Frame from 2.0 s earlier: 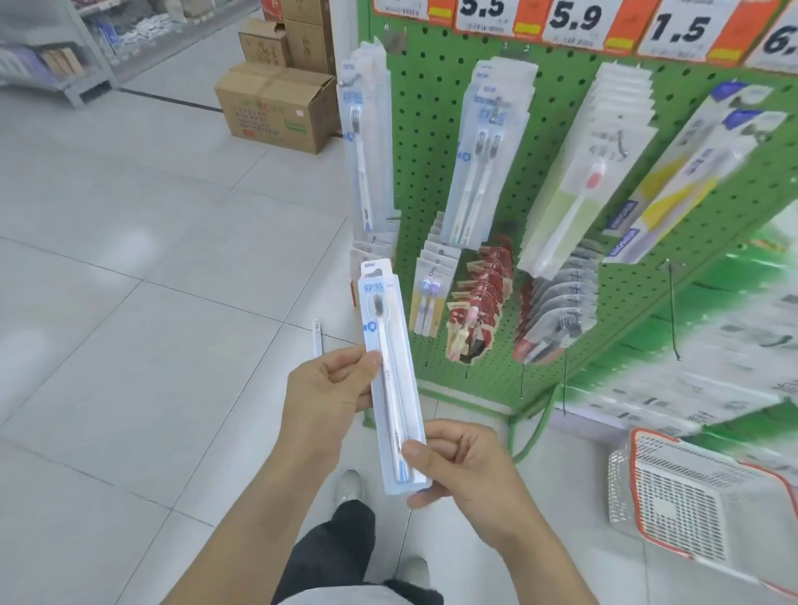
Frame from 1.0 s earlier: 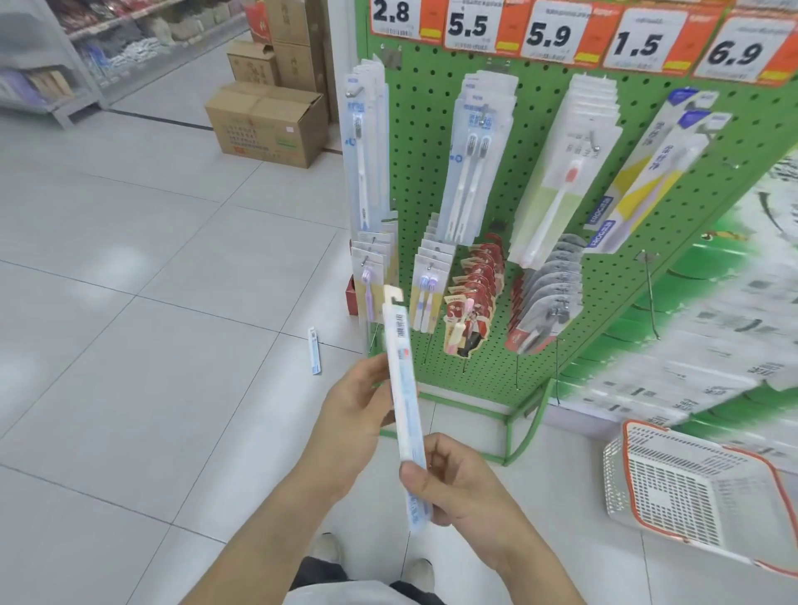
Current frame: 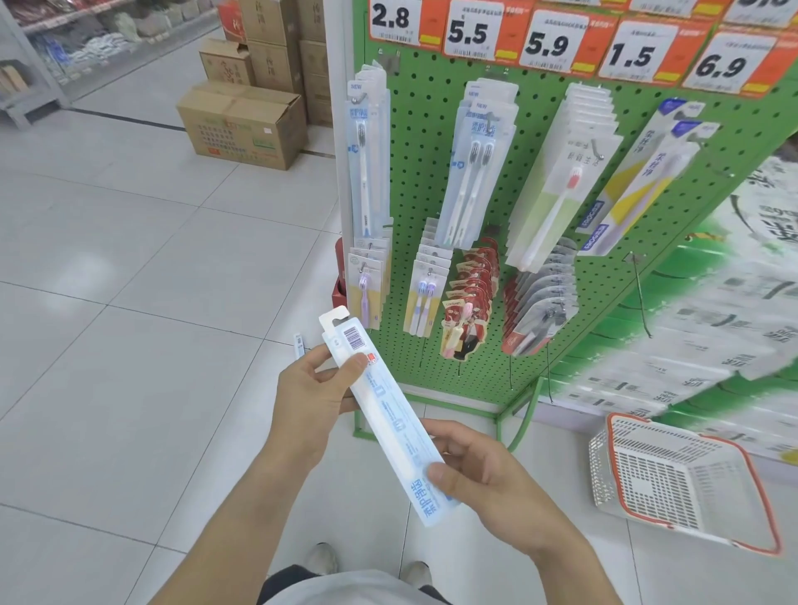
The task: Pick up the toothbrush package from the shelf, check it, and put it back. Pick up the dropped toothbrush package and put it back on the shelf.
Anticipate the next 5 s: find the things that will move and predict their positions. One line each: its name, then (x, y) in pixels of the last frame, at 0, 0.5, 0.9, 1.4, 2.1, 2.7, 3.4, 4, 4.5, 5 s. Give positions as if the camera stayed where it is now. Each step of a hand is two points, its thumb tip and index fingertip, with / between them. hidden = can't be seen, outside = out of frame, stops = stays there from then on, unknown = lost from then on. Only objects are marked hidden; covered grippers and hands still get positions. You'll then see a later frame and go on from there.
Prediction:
light blue single toothbrush package: (388, 418) (381, 416) (364, 371) (335, 277) (354, 177) (356, 169) (353, 156) stops
light blue single toothbrush package: (301, 348) (301, 348) (301, 348) (301, 348) (301, 348) (301, 348) (301, 348) (301, 348) (299, 353) (250, 319)
left hand: (363, 359)/(364, 345) (348, 340)/(354, 348) (337, 322)/(340, 330) (347, 290)/(329, 265) (346, 185)/(343, 169) (348, 170)/(343, 165) (264, 275)/(265, 282) (248, 350)/(249, 353) (271, 374)/(272, 378) (261, 332)/(249, 329)
right hand: (426, 466)/(410, 427) (420, 482)/(405, 439) (410, 428)/(400, 373) (355, 317)/(354, 339) (364, 214)/(359, 207) (364, 193)/(366, 205) (245, 270)/(244, 274) (283, 339)/(279, 342) (300, 369)/(308, 368) (252, 353)/(254, 350)

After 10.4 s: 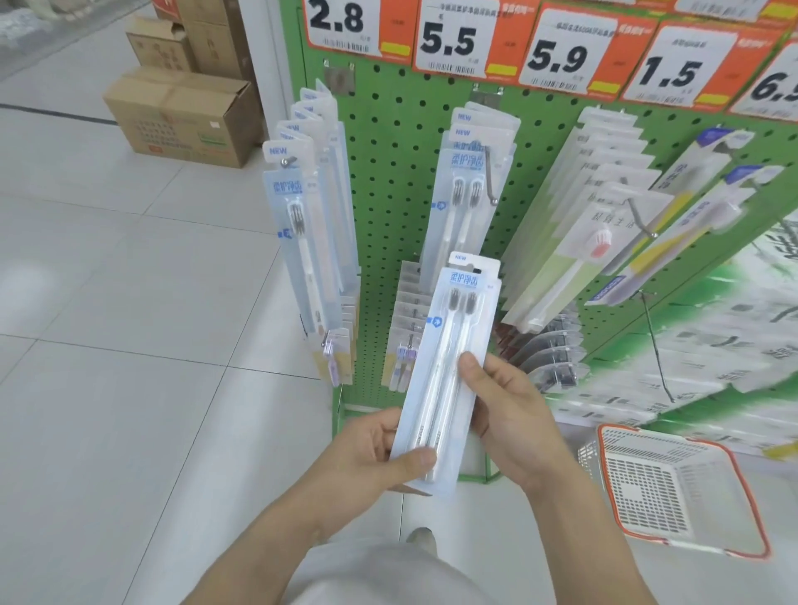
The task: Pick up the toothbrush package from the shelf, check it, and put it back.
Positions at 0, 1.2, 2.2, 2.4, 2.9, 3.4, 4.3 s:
light blue twin toothbrush package: (446, 374) (435, 415) (457, 391) (451, 398) (471, 386) (471, 332) (501, 315)
left hand: (437, 454)/(442, 420) (435, 402)/(433, 402) (388, 447)/(394, 386) (400, 427)/(389, 400) (465, 492)/(454, 353) (422, 402)/(455, 334) (463, 388)/(461, 370)
right hand: (460, 359)/(432, 355) (452, 336)/(452, 332) (536, 344)/(515, 338) (520, 348)/(502, 345) (498, 339)/(493, 359) (480, 342)/(490, 307) (490, 271)/(511, 238)

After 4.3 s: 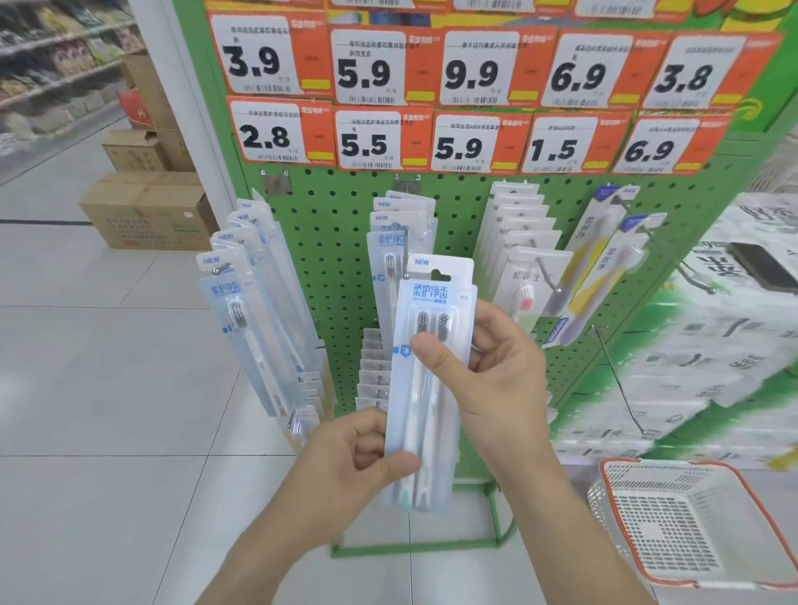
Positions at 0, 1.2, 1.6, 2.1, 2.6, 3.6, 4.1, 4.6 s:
light blue twin toothbrush package: (430, 384) (402, 311) stops
light blue twin toothbrush package: hidden hidden (402, 238) (448, 302) (468, 345) (405, 484) (411, 486) (421, 467)
left hand: (419, 457)/(417, 437) (400, 288)/(384, 264) (385, 274)/(382, 263) (385, 271)/(381, 261) (366, 286)/(351, 258) (404, 457)/(416, 446) (425, 488)/(429, 495) (419, 518)/(430, 520)
right hand: (419, 342)/(436, 308) (457, 195)/(431, 178) (419, 219)/(405, 212) (460, 213)/(439, 200) (511, 280)/(499, 262) (400, 401)/(393, 386) (421, 403)/(406, 388) (428, 434)/(420, 415)

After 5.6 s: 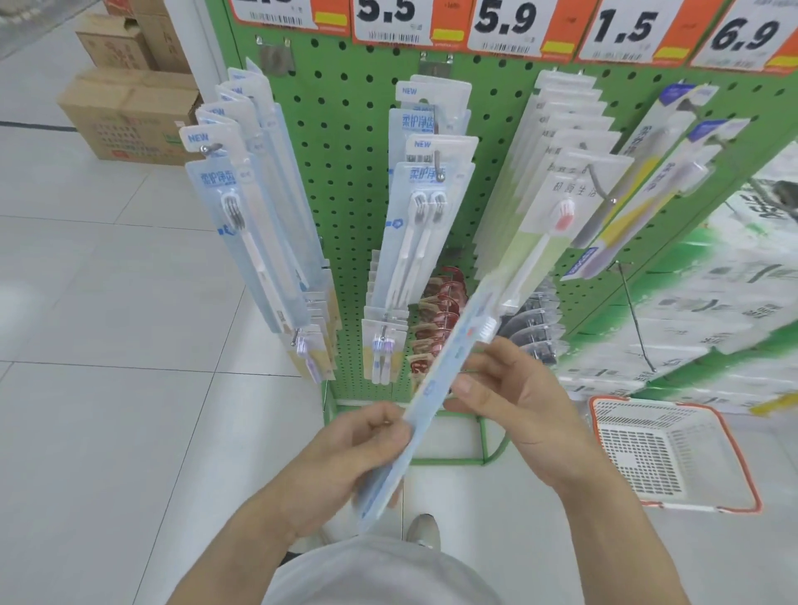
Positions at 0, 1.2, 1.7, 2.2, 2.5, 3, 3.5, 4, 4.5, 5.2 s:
light blue twin toothbrush package: (430, 399) (454, 427) (449, 401) (413, 372) (418, 407) (434, 286) (427, 258) (425, 232) stops
light blue twin toothbrush package: hidden hidden hidden hidden hidden hidden hidden hidden (435, 124) (487, 188)
left hand: (414, 421)/(423, 440) (409, 428)/(439, 446) (452, 436)/(452, 372) (409, 383)/(433, 363) (422, 383)/(425, 365) (427, 281)/(426, 265) (426, 254)/(411, 244) (441, 145)/(412, 77) (417, 151)/(433, 113) (421, 145)/(433, 105)
right hand: (452, 379)/(450, 342) (484, 366)/(476, 354) (458, 369)/(440, 368) (444, 383)/(445, 361) (445, 371)/(445, 334) (442, 266)/(465, 207) (437, 238)/(471, 194) (476, 173)/(494, 144) (457, 71)/(442, 66) (518, 79)/(490, 73)

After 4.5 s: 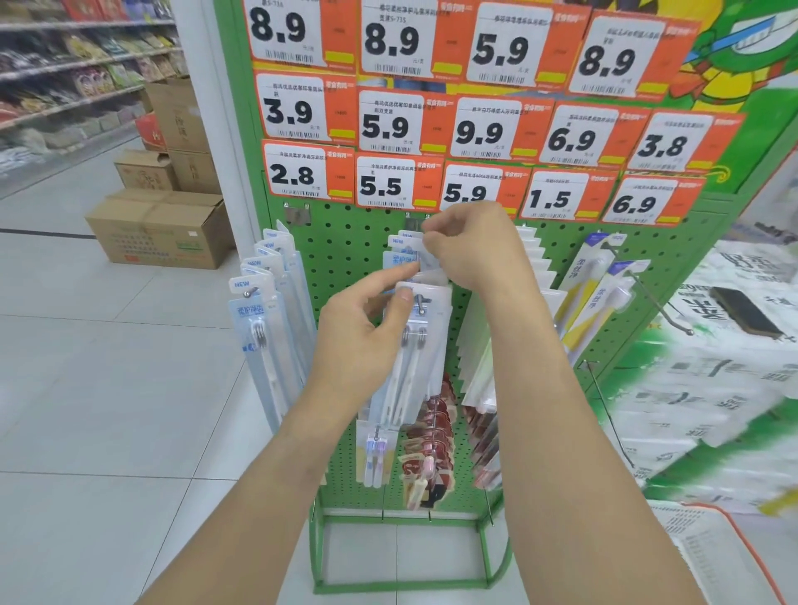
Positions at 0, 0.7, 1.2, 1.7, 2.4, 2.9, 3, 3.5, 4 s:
light blue twin toothbrush package: (418, 264) (459, 312) (480, 349) (415, 511) (382, 543) (396, 539) (390, 528) (363, 489) (356, 497)
left hand: (404, 288)/(416, 262) (408, 285)/(416, 258) (398, 282)/(404, 251) (423, 454)/(415, 431) (376, 490)/(378, 463) (380, 464)/(385, 448) (373, 457)/(379, 440) (355, 455)/(361, 445) (345, 456)/(355, 448)
right hand: (432, 231)/(422, 227) (475, 241)/(455, 236) (532, 280)/(521, 271) (465, 437)/(476, 433) (389, 501)/(393, 489) (391, 512)/(395, 516) (384, 524)/(390, 525) (380, 583)/(371, 554) (388, 570)/(381, 577)

